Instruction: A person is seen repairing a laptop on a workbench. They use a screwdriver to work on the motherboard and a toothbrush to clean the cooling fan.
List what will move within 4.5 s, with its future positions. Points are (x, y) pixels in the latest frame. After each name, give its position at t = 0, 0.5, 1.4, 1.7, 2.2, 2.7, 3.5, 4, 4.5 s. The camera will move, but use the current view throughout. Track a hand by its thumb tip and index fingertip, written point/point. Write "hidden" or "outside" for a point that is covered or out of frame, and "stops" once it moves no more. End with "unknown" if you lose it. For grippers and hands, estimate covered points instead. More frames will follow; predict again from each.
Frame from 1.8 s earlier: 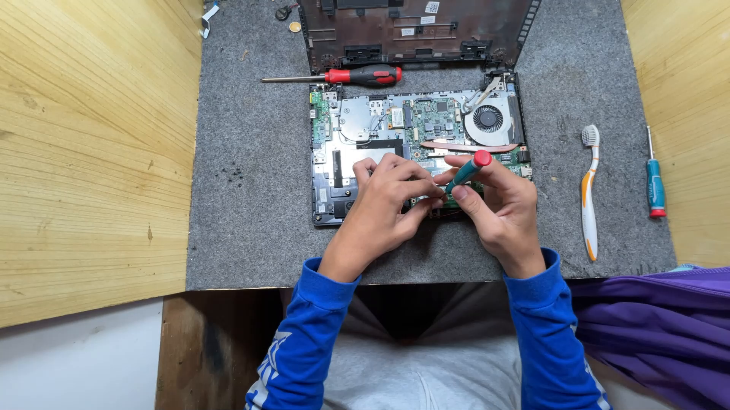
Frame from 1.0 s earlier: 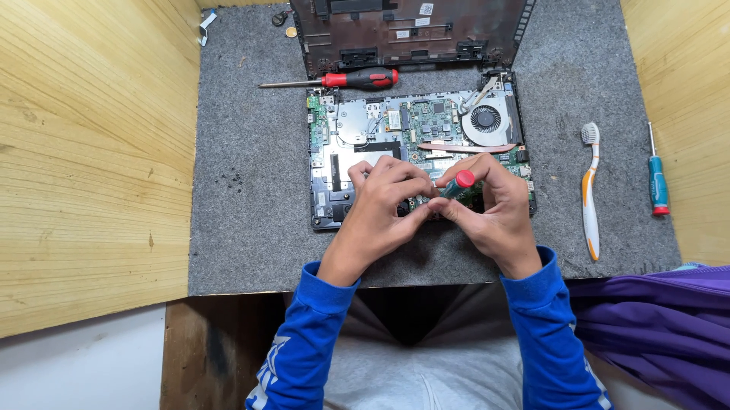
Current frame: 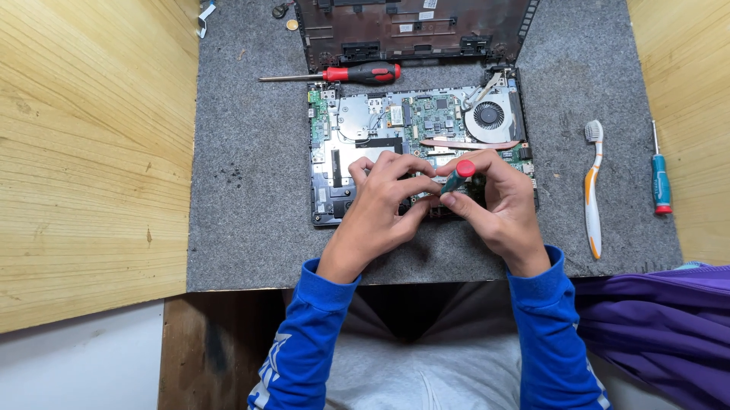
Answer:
small teal screwdriver with red cap: (453, 182) (452, 183) (451, 184) (455, 183) (458, 179) (490, 171) (572, 117) (563, 99) (563, 99)
white and orange toothbrush: (592, 189) (592, 189) (592, 189) (592, 189) (592, 189) (592, 189) (602, 194) (608, 197) (440, 238)
left hand: (434, 199)/(439, 199) (436, 200)/(440, 192) (433, 199)/(437, 202) (439, 200)/(437, 200) (432, 200)/(434, 203) (244, 196)/(234, 183) (245, 146)/(245, 161) (366, 107)/(354, 123) (380, 114)/(363, 123)
right hand: (438, 196)/(454, 181) (447, 195)/(464, 180) (438, 196)/(438, 183) (440, 196)/(447, 176) (432, 192)/(446, 180) (465, 166)/(475, 167) (585, 144)/(553, 101) (600, 231)/(619, 206) (457, 272)/(447, 253)

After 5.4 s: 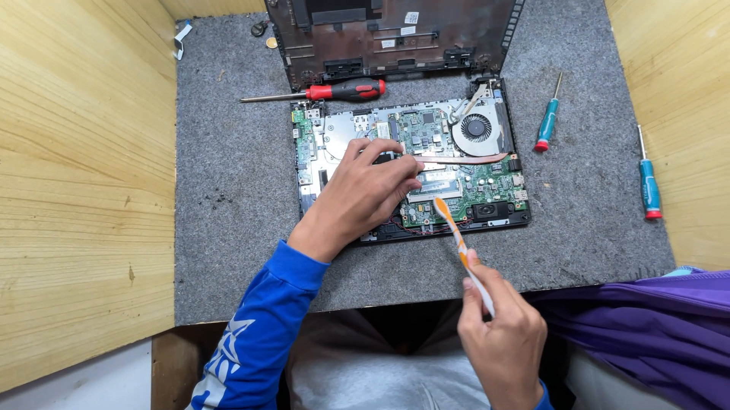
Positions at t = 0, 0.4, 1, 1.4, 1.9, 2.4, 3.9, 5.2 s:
small teal screwdriver with red cap: (550, 115) (550, 115) (550, 115) (550, 115) (550, 115) (550, 115) (553, 89) (449, 130)
white and orange toothbrush: (463, 251) (486, 244) (527, 104) (518, 108) (518, 104) (519, 109) (593, 118) (593, 118)
left hand: (419, 182)/(413, 177) (420, 182)/(421, 169) (424, 181)/(412, 185) (425, 179)/(413, 183) (423, 181)/(412, 183) (425, 184)/(414, 187) (318, 114)/(337, 134) (362, 130)/(362, 150)
right hand: (471, 281)/(470, 260) (486, 270)/(493, 256) (514, 133)/(517, 113) (515, 138)/(513, 131) (517, 132)/(517, 114) (513, 136)/(512, 125) (552, 87)/(557, 83) (431, 129)/(465, 120)

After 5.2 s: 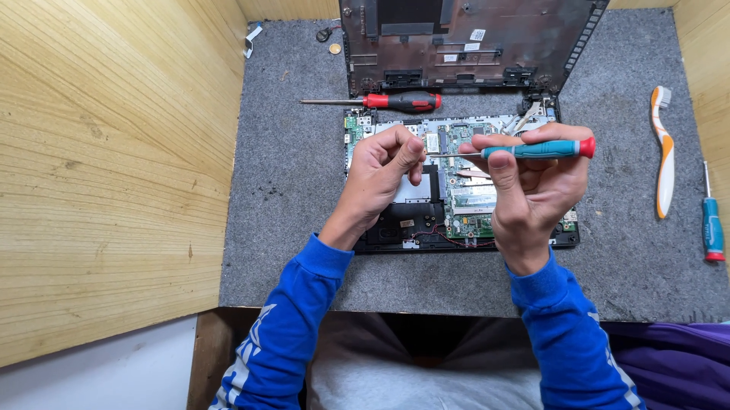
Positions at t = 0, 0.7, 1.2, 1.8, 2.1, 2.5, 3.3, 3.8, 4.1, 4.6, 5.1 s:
small teal screwdriver with red cap: (519, 151) (518, 158) (515, 160) (516, 164) (514, 163) (518, 163) (493, 189) (533, 155) (592, 123) (575, 133) (563, 135)
left hand: (422, 142)/(417, 161) (427, 145)/(424, 169) (428, 147)/(424, 175) (431, 156)/(424, 178) (431, 159)/(422, 185) (432, 160)/(422, 187) (427, 147)/(427, 173) (425, 145)/(435, 160) (462, 191)/(472, 173) (462, 193)/(464, 184) (463, 187)/(467, 182)
right hand: (496, 147)/(532, 142) (494, 154)/(530, 149) (492, 157)/(528, 152) (492, 160)/(525, 156) (490, 159)/(524, 154) (493, 159)/(525, 153) (458, 182)/(489, 177) (504, 151)/(529, 142) (566, 124)/(593, 106) (548, 133)/(572, 118) (540, 135)/(565, 126)

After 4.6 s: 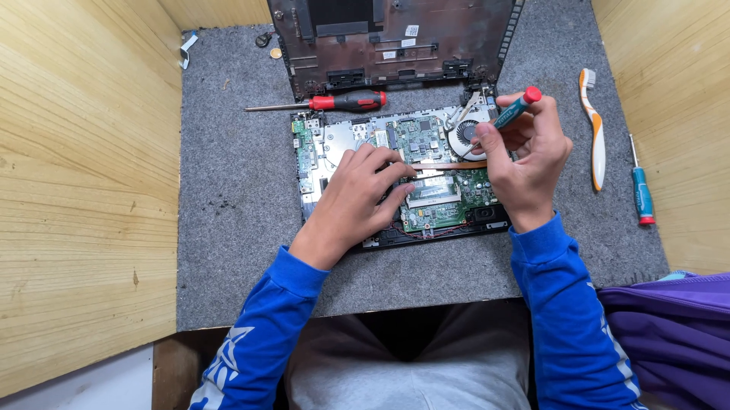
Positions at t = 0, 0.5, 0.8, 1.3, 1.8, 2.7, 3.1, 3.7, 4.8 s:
small teal screwdriver with red cap: (506, 116) (498, 118) (499, 114) (489, 115) (478, 121) (487, 115) (566, 98) (507, 124) (549, 111)
left hand: (411, 184)/(412, 176) (411, 179)/(415, 173) (472, 161)/(466, 147) (467, 150)/(468, 148) (476, 151)/(470, 156) (476, 148)/(473, 151) (411, 105)/(418, 96) (198, 228)/(185, 209) (450, 109)/(456, 127)
right hand: (482, 118)/(502, 102) (476, 121)/(497, 110) (471, 122)/(495, 131) (478, 128)/(480, 93) (466, 134)/(471, 105) (463, 123)/(481, 119) (548, 90)/(549, 102) (522, 106)/(512, 106) (537, 100)/(543, 99)

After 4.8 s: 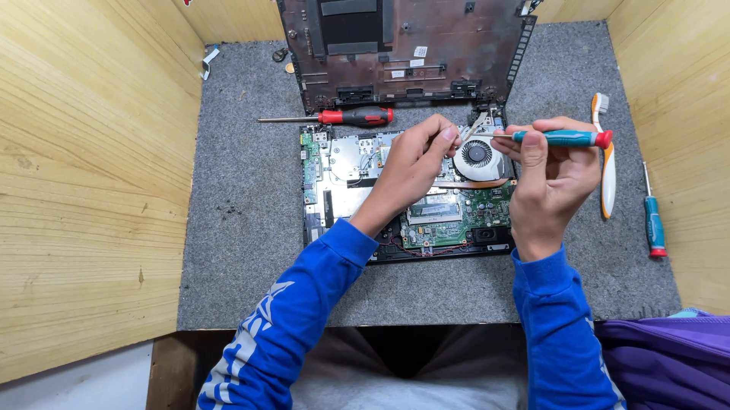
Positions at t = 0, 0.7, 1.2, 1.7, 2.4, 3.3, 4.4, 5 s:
small teal screwdriver with red cap: (547, 138) (534, 141) (533, 143) (539, 136) (547, 105) (528, 94) (525, 103) (531, 104)
left hand: (451, 130)/(457, 148) (452, 130)/(454, 151) (453, 131)/(453, 151) (450, 130)/(461, 145) (463, 164)/(462, 138) (465, 165)/(464, 138) (459, 144)/(457, 133) (461, 144)/(466, 127)
right hand: (535, 127)/(542, 126) (516, 134)/(522, 132) (513, 135)/(519, 132) (521, 129)/(529, 128) (527, 94)/(533, 98) (512, 92)/(516, 93) (505, 96)/(507, 100) (512, 98)/(513, 102)

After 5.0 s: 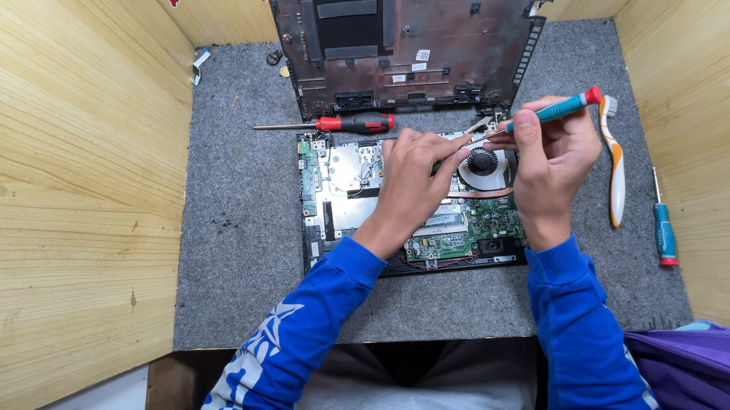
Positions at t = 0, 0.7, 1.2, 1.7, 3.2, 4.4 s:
small teal screwdriver with red cap: (544, 115) (543, 115) (543, 113) (549, 115) (537, 111) (528, 97)
left hand: (468, 154)/(472, 135) (470, 158)/(476, 136) (473, 163)/(467, 127) (461, 150)/(467, 147) (468, 174)/(470, 144) (495, 130)/(492, 127)
right hand: (523, 109)/(525, 112) (522, 110)/(523, 113) (521, 107)/(522, 110) (526, 108)/(528, 108) (514, 106)/(521, 110) (495, 101)/(517, 116)

